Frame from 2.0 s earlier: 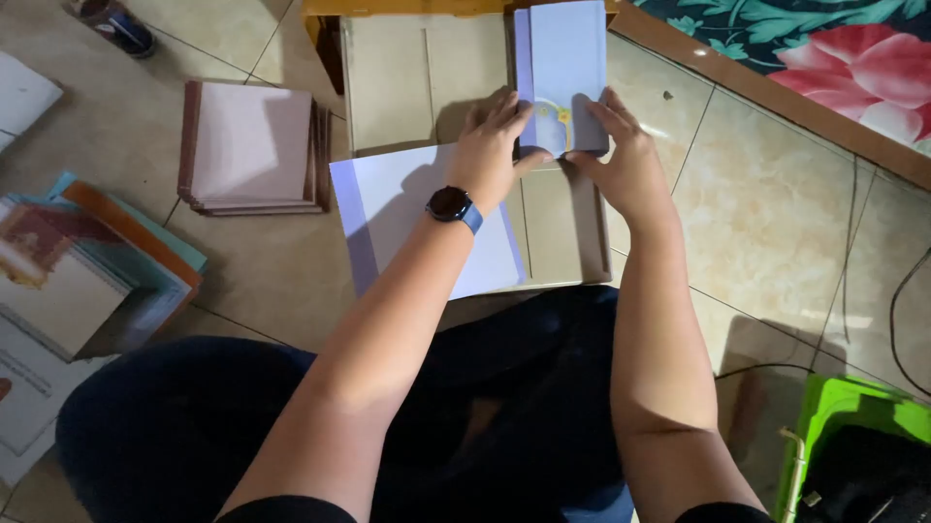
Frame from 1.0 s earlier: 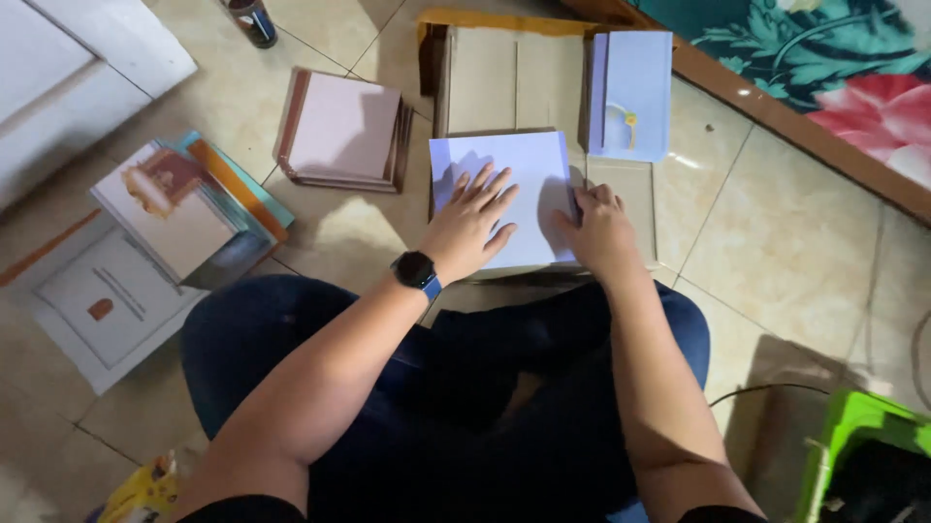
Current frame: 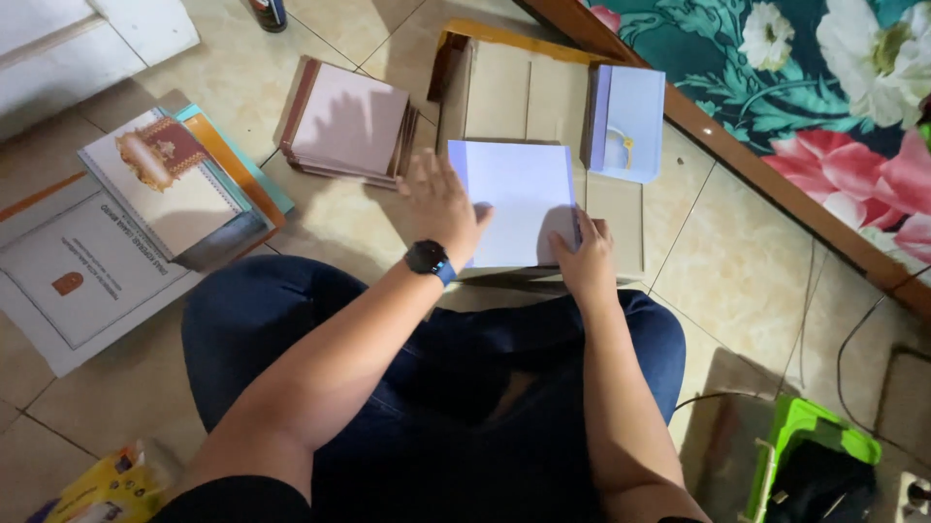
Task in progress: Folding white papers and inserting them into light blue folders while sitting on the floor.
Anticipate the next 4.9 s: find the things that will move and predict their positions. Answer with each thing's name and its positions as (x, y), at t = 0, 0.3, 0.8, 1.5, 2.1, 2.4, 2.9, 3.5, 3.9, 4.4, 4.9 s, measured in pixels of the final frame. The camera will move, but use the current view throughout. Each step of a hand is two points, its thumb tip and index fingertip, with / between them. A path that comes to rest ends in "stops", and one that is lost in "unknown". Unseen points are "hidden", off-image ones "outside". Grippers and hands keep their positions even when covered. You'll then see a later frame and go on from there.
lavender folding card with ring print: (514, 203) (513, 204) (540, 203) (521, 202) (515, 201) (499, 205) (498, 203) (504, 201) (503, 198) (506, 195) (509, 210)
left hand: (488, 208)/(444, 157) (483, 210)/(446, 166) (525, 195)/(514, 196) (505, 207)/(512, 163) (515, 207)/(520, 191) (497, 214)/(500, 176) (503, 196)/(491, 154) (489, 184)/(486, 170) (485, 183)/(485, 172) (488, 188)/(478, 160) (486, 221)/(502, 185)
right hand: (550, 238)/(576, 210) (547, 241)/(578, 217) (547, 244)/(585, 215) (581, 227)/(589, 211) (542, 244)/(531, 225) (528, 251)/(521, 229) (518, 250)/(533, 210) (508, 268)/(538, 209) (507, 270)/(539, 211) (528, 258)/(541, 212) (558, 258)/(562, 222)

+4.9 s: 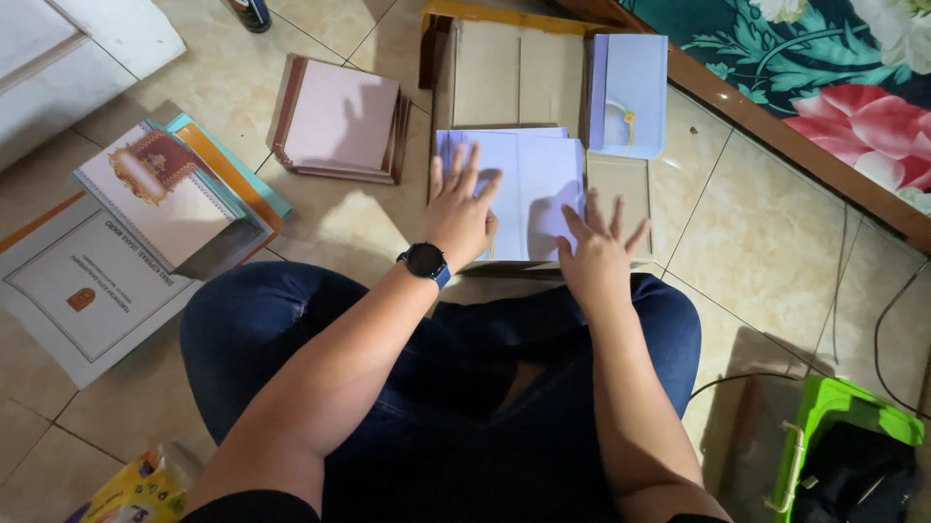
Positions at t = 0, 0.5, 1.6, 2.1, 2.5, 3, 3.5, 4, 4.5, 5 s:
lavender folding card with ring print: (509, 198) (508, 200) (514, 196) (517, 190) (548, 159) (645, 95) (642, 91) (636, 98) stops
left hand: (484, 210)/(498, 172) (488, 210)/(496, 168) (524, 242)/(531, 210) (540, 235)/(550, 209) (563, 246)/(559, 202) (620, 165)/(616, 114) (622, 161)/(616, 125) stops
right hand: (561, 245)/(564, 207) (519, 179)/(514, 137) (568, 216)/(562, 177) (557, 229)/(549, 212) (578, 202)/(579, 209) (677, 132)/(690, 108) (650, 150)/(673, 111) (633, 168)/(658, 135) (644, 166)/(664, 136) (659, 143)/(669, 112)

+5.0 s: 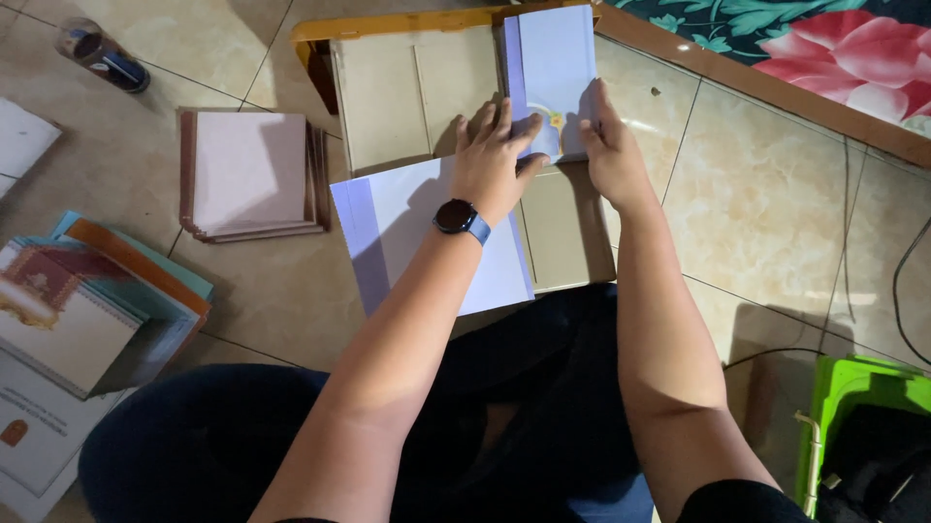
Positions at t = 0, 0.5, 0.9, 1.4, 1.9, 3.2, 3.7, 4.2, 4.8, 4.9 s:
lavender folding card with ring print: (425, 237) (425, 237) (425, 237) (425, 237) (429, 233) (393, 241) (409, 227) stops
left hand: (544, 160)/(537, 120) (543, 163)/(535, 125) (542, 156)/(539, 119) (510, 151)/(509, 122) (456, 313)/(424, 276) (354, 241)/(330, 192) (386, 249)/(379, 204) (382, 244)/(357, 196) (397, 253)/(359, 203) (431, 305)/(381, 225)
right hand: (588, 130)/(595, 89) (571, 87)/(594, 42) (584, 106)/(599, 61) (628, 152)/(638, 122) (534, 212)/(532, 216) (411, 291)/(396, 250) (397, 210)/(375, 169) (417, 276)/(396, 231) (420, 286)/(403, 238) (421, 282)/(402, 239)

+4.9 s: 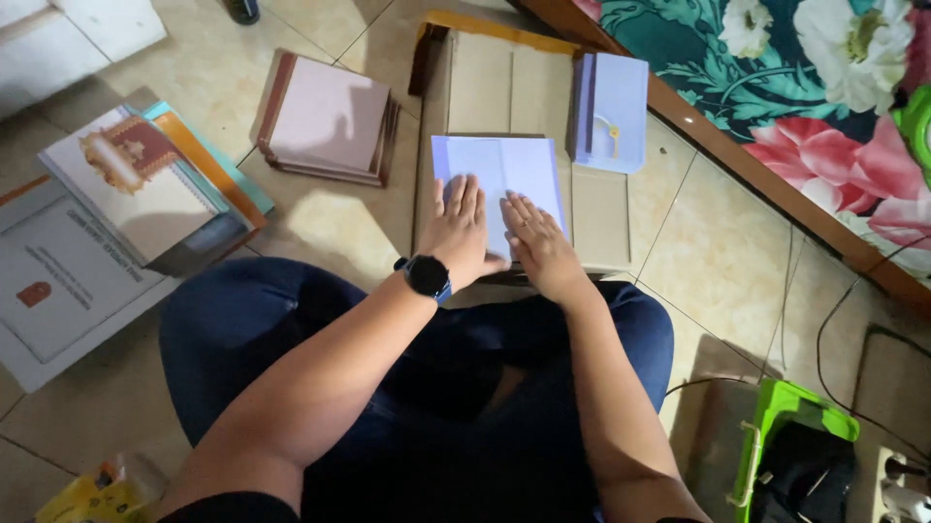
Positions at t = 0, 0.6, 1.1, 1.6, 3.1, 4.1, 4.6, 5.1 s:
lavender folding card with ring print: (496, 200) (531, 208) (588, 181) (648, 103) (627, 114) stops
lavender folding card with ring print: hidden (494, 183) (494, 183) (494, 183) (520, 203) (504, 200) (505, 199) (509, 192)
left hand: (506, 265)/(479, 192) (536, 253)/(551, 242) (569, 213)/(561, 213) (629, 142)/(624, 97) (546, 223)/(542, 190) (524, 226)/(512, 186) (524, 222)/(512, 188) (512, 224)/(508, 192)
right hand: (511, 239)/(504, 201) (579, 220)/(559, 220) (608, 206)/(610, 208) (671, 145)/(689, 129) (590, 186)/(599, 167) (570, 217)/(574, 191) (563, 214)/(570, 187) (562, 212)/(542, 185)

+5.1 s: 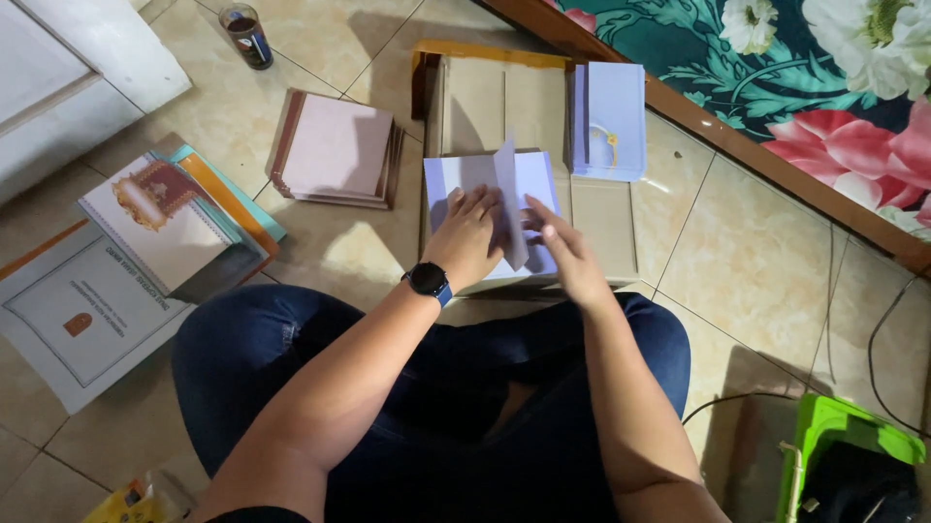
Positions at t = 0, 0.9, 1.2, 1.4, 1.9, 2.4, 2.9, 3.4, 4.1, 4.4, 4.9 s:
lavender folding card with ring print: (498, 208) (480, 217) (483, 219) (487, 218) (503, 222) (496, 220) (482, 210) (487, 221) (485, 223) (482, 229) (492, 225)
left hand: (502, 240)/(497, 208) (477, 205)/(489, 157) (491, 218)/(493, 193) (493, 218)/(494, 191) (499, 224)/(502, 197) (503, 220)/(498, 189) (492, 212)/(484, 174) (492, 217)/(486, 179) (485, 219)/(481, 182) (468, 226)/(446, 176) (464, 237)/(442, 199)
right hand: (546, 226)/(528, 199) (502, 251)/(495, 236) (515, 243)/(516, 239) (544, 252)/(547, 260) (654, 337)/(657, 361) (541, 265)/(560, 263) (503, 212)/(489, 172) (508, 243)/(496, 201) (496, 255)/(495, 207) (505, 260)/(511, 247) (493, 253)/(514, 230)

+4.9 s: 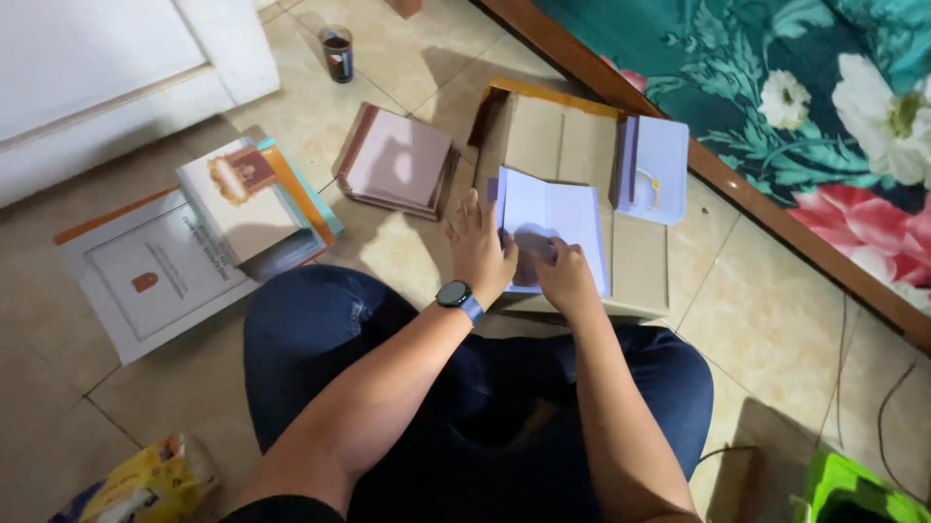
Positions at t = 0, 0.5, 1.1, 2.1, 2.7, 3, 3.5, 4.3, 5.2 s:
lavender folding card with ring print: (541, 230) (576, 199) (670, 162) (655, 166) (655, 168) (652, 167) (645, 172) (667, 163) (667, 163)
left hand: (509, 240)/(495, 203) (553, 210)/(542, 185) (639, 219)/(637, 165) (630, 222)/(624, 184) (631, 215)/(622, 187) (626, 217)/(623, 189) (629, 215)/(624, 186) (533, 232)/(542, 215) (530, 228)/(493, 193)
right hand: (530, 260)/(550, 243) (590, 255)/(612, 217) (693, 198)/(692, 192) (655, 223)/(673, 194) (673, 211)/(674, 198) (653, 208)/(667, 185) (650, 168)/(668, 138) (610, 241)/(606, 236) (602, 245)/(613, 224)

